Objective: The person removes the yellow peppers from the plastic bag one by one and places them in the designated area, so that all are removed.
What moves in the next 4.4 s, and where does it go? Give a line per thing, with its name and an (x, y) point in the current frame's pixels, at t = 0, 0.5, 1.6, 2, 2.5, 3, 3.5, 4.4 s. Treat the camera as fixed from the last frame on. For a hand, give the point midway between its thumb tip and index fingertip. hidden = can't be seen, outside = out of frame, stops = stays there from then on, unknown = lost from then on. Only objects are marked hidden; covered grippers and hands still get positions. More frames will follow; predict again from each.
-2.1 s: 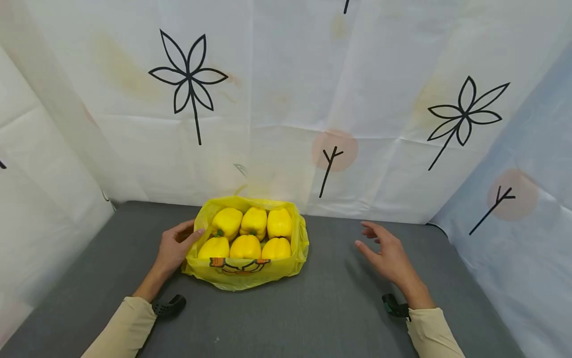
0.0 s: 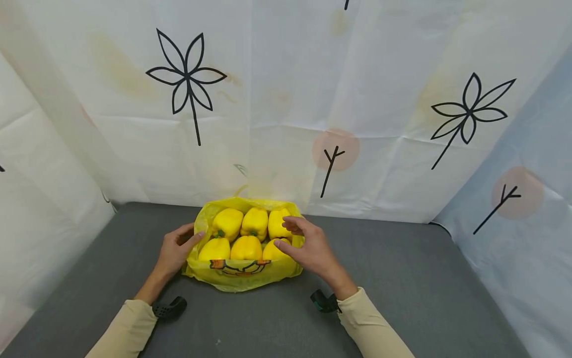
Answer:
yellow bell pepper: (276, 252) (276, 252) (277, 252) (277, 252) (277, 252) (280, 246) (286, 235) (328, 219)
right hand: (277, 232) (279, 242) (277, 255) (277, 254) (278, 252) (281, 244) (287, 233) (330, 216)

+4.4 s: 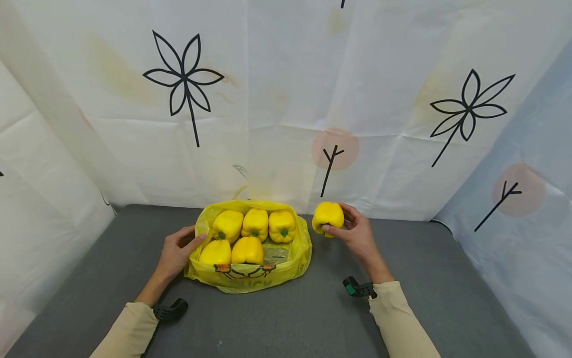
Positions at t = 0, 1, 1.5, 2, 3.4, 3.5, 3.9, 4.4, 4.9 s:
yellow bell pepper: (328, 219) (336, 227) stops
right hand: (330, 215) (339, 223) (339, 224) (339, 224) (339, 222) (339, 222) (339, 222) (341, 221) (348, 215)

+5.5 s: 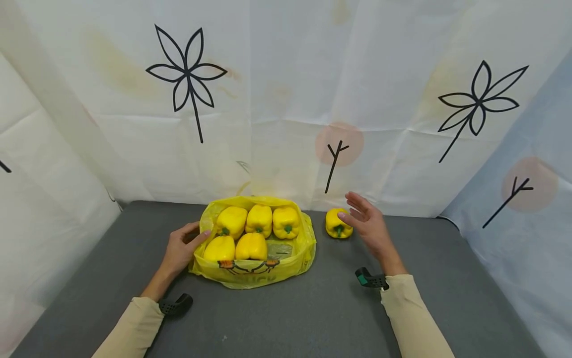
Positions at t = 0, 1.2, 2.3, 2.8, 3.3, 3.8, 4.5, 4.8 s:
yellow bell pepper: (251, 248) (251, 248) (251, 248) (251, 247) (251, 248) (252, 247) (261, 238) (270, 234)
right hand: (344, 204) (284, 221) (256, 241) (252, 246) (250, 247) (251, 246) (260, 233) (270, 228)

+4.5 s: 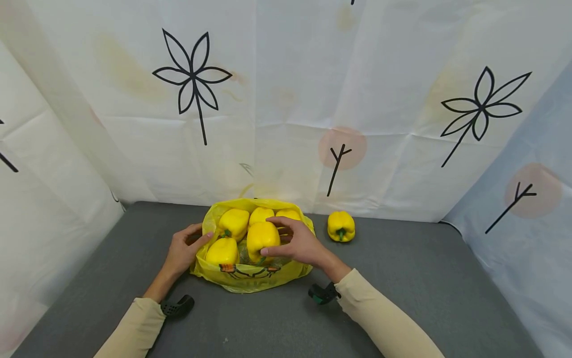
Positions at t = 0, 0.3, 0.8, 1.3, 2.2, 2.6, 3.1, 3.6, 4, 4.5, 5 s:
yellow bell pepper: (263, 241) (272, 237) (284, 236) (296, 237) (329, 232) (342, 231) (358, 224) (370, 221) (372, 224) (370, 227) (368, 228)
right hand: (262, 235) (272, 231) (285, 231) (298, 232) (331, 229) (346, 226) (361, 219) (374, 214) (376, 215) (372, 220) (368, 222)

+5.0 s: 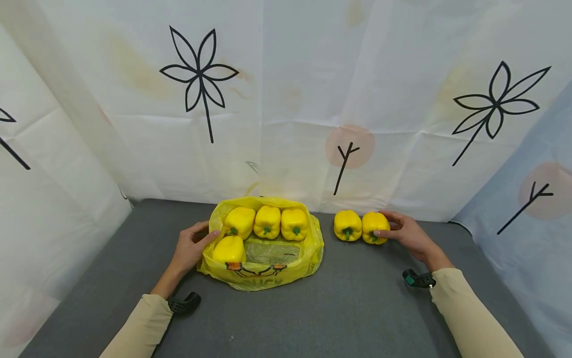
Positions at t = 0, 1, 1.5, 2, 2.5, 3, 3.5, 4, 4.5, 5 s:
right hand: (375, 221) (377, 222) (381, 219) (390, 215) (392, 215) (374, 219) (353, 227) (338, 232) (324, 233) (313, 234)

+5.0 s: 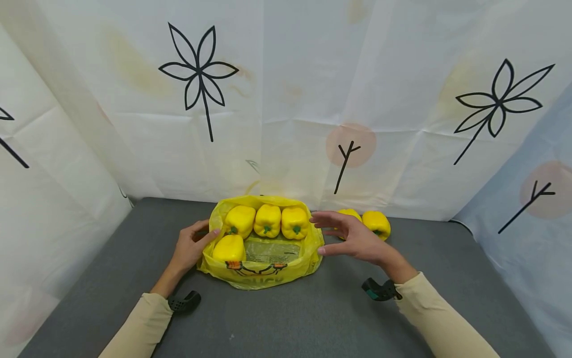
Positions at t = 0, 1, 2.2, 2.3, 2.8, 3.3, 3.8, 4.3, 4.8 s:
right hand: (313, 233) (291, 232) (266, 232) (265, 233) (257, 236) (251, 238) (242, 239) (238, 243) (235, 247)

